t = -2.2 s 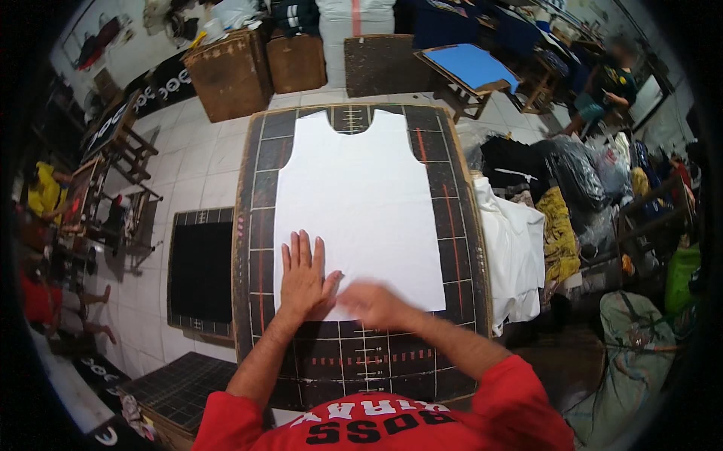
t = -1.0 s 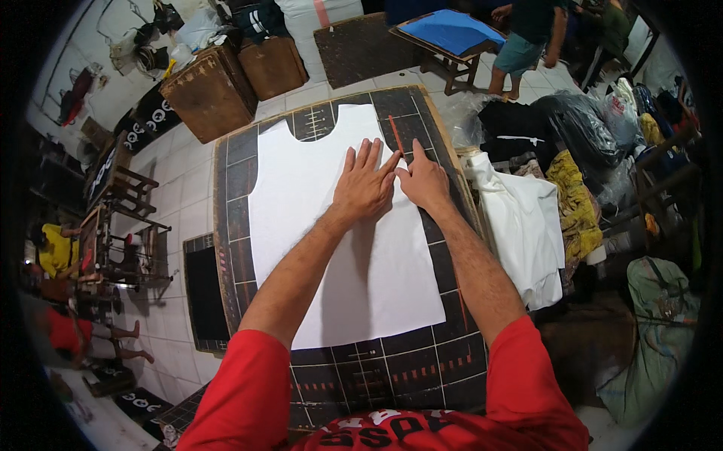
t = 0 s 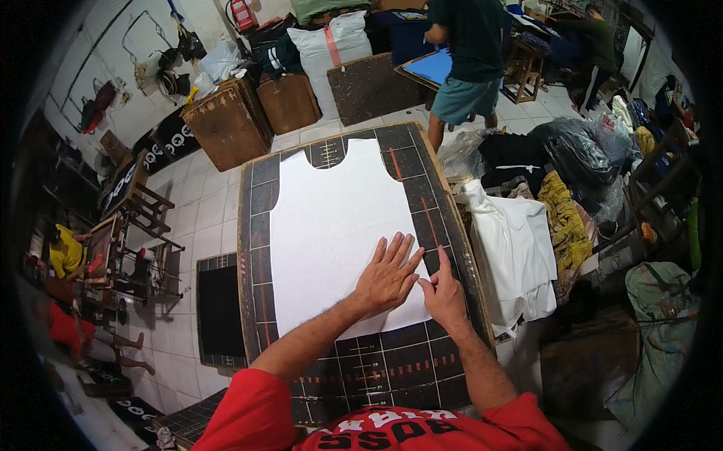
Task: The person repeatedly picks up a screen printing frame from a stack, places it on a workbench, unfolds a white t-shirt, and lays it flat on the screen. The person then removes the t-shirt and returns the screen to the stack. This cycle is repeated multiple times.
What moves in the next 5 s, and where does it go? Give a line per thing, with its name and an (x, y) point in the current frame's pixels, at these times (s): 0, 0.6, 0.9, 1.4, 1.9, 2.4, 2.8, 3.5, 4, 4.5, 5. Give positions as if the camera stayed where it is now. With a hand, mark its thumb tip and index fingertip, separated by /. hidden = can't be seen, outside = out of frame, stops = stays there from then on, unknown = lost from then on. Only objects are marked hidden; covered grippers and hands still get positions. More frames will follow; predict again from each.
left hand: (415, 276)/(420, 248) (430, 322)/(435, 295) (349, 298)/(339, 282) (342, 370)/(312, 350) (362, 402)/(332, 392) outside outside outside outside outside outside
right hand: (421, 285)/(444, 248) (435, 289)/(444, 269) (393, 287)/(403, 257) (391, 351)/(397, 328) unknown

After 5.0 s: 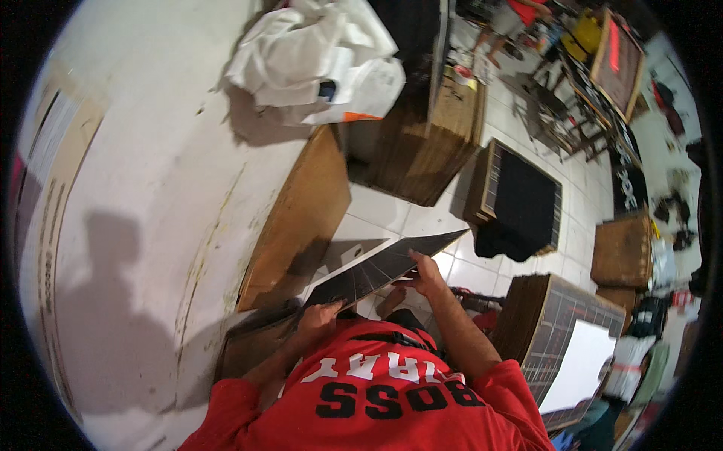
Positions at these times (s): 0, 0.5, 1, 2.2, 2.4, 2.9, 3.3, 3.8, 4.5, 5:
black gridded wooden board with yellow paint spot: (384, 268) (525, 272) (594, 288) (558, 319) (602, 338) (560, 358) (554, 347) (556, 351) (553, 350) (550, 352)
left hand: (335, 315)/(340, 302) (424, 254)/(409, 245) (496, 204)/(493, 216) (601, 373)/(625, 378) (620, 219)/(636, 187) (557, 226)/(539, 226) (565, 236)/(551, 232) (569, 256)/(560, 252) (563, 253)/(550, 248) (553, 248)/(537, 249)
right hand: (411, 249)/(403, 253) (541, 323)/(542, 323) outside/(562, 434) (472, 393)/(465, 398) (494, 433)/(491, 432) outside (520, 426)/(520, 421) (527, 424)/(525, 420) (504, 426)/(494, 434) (474, 430)/(468, 416)

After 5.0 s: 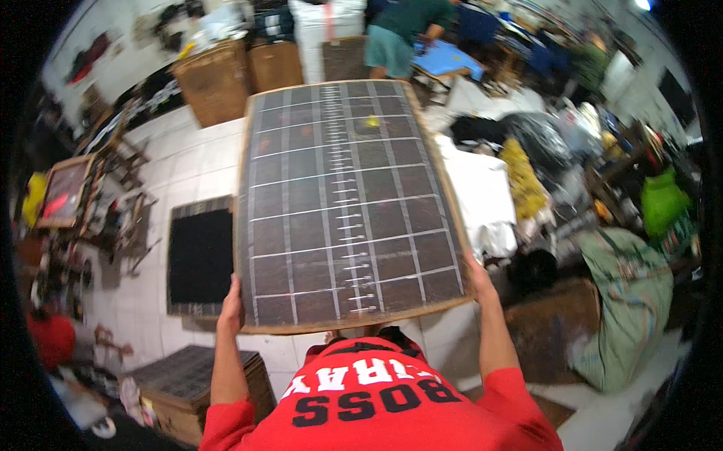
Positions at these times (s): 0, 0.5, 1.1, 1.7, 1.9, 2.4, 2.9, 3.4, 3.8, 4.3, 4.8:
white sleeveless t-shirt panel: (480, 197) (480, 197) (473, 190) (437, 379) outside outside (362, 360) (343, 140) (329, 34) (326, 106) (329, 134)
left hand: (233, 276)/(245, 279) (259, 274)/(241, 262) (412, 320)/(408, 308) (436, 416)/(430, 410) outside outside (170, 325)/(181, 306) (245, 50)/(248, 45) (249, 35)/(255, 29) (271, 138)/(277, 143) (273, 200)/(277, 203)
right hand: (468, 250)/(453, 254) (489, 251)/(478, 251) (501, 192)/(497, 195) (458, 408)/(448, 399) (434, 434)/(424, 425) (455, 382)/(445, 384) (552, 243)/(547, 236) (442, 33)/(432, 29) (426, 32)/(416, 31) (390, 126)/(388, 133) (407, 185)/(404, 189)

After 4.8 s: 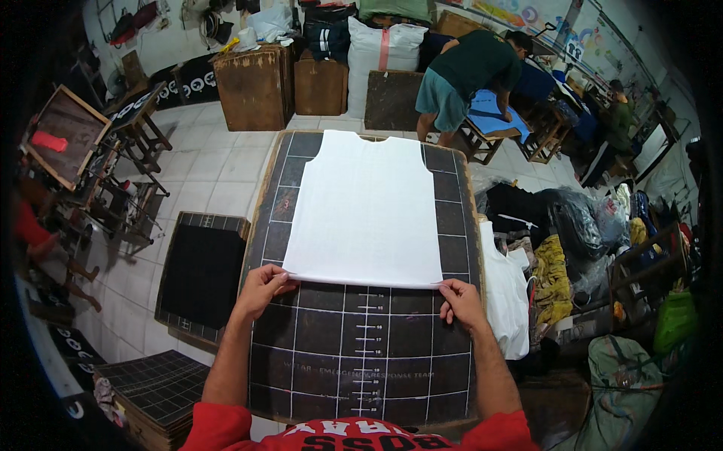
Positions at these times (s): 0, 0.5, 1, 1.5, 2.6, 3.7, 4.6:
white sleeveless t-shirt panel: (366, 212) (367, 229) (367, 237) (365, 240) stops
left hand: (285, 274)/(289, 277) (281, 298)/(286, 299) (280, 312)/(285, 312) (286, 320)/(286, 318) (321, 294)/(304, 261) (423, 283)/(436, 258) (287, 297)/(277, 290)
right hand: (440, 287)/(436, 288) (439, 316)/(432, 315) (440, 330)/(432, 326) (443, 331)/(437, 328) (441, 284)/(442, 285) (432, 288)/(454, 266) (321, 210)/(323, 184)

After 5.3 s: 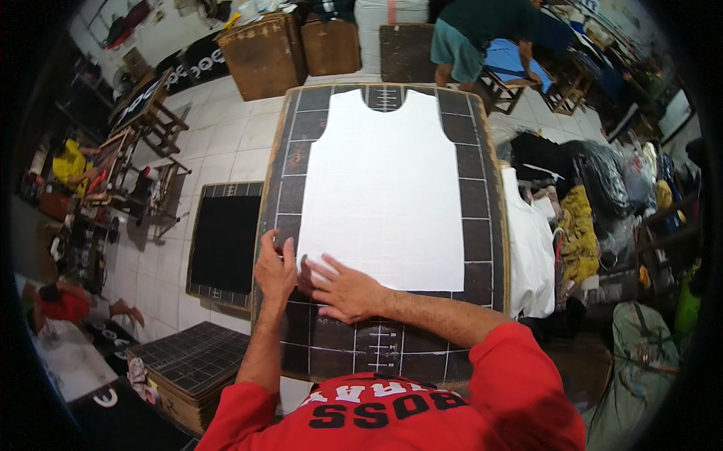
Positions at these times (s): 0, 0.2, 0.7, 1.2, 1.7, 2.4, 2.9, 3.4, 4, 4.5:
left hand: (289, 241)/(276, 230) (315, 247)/(300, 226) (369, 315)/(356, 280) (341, 387)/(324, 370) (319, 449)/outside outside outside outside outside outside
right hand: (322, 303)/(310, 278) (350, 245)/(354, 212) (390, 274)/(400, 238) (346, 343)/(340, 305) (353, 432)/(347, 426) (359, 449)/(351, 444) (371, 413)/(364, 405) (369, 413)/(363, 405) (372, 417)/(366, 408) (379, 400)/(371, 392)

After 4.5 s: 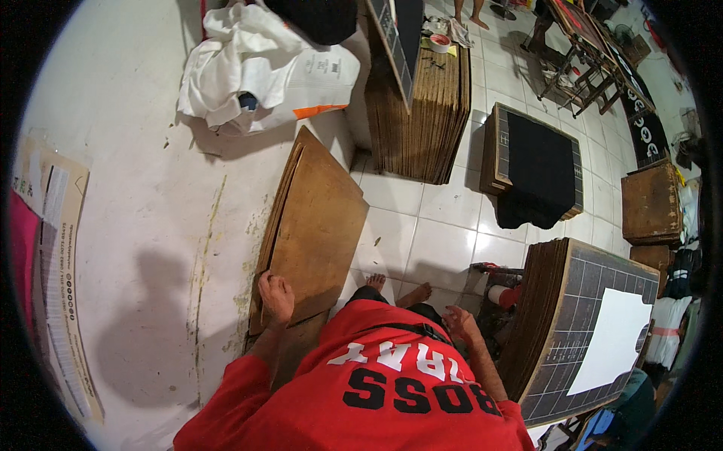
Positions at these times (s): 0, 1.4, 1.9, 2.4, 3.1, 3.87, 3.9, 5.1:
black gridded wooden board with orange and blue spots: (313, 231) (600, 232) (634, 323) (643, 254) (618, 299) (604, 342) stops
left hand: (286, 284)/(280, 280) (475, 180)/(467, 185) (588, 184)/(574, 182) (625, 311)/(651, 306) (565, 161)/(553, 162) (583, 229)/(583, 215) (582, 230)/(583, 217) (573, 214)/(565, 209)
right hand: (443, 317)/(446, 307) (614, 382)/(625, 346) outside (493, 363)/(493, 372) (545, 401)/(543, 400) (538, 407)/(536, 409) (537, 407)/(536, 409) (546, 402)/(539, 410)

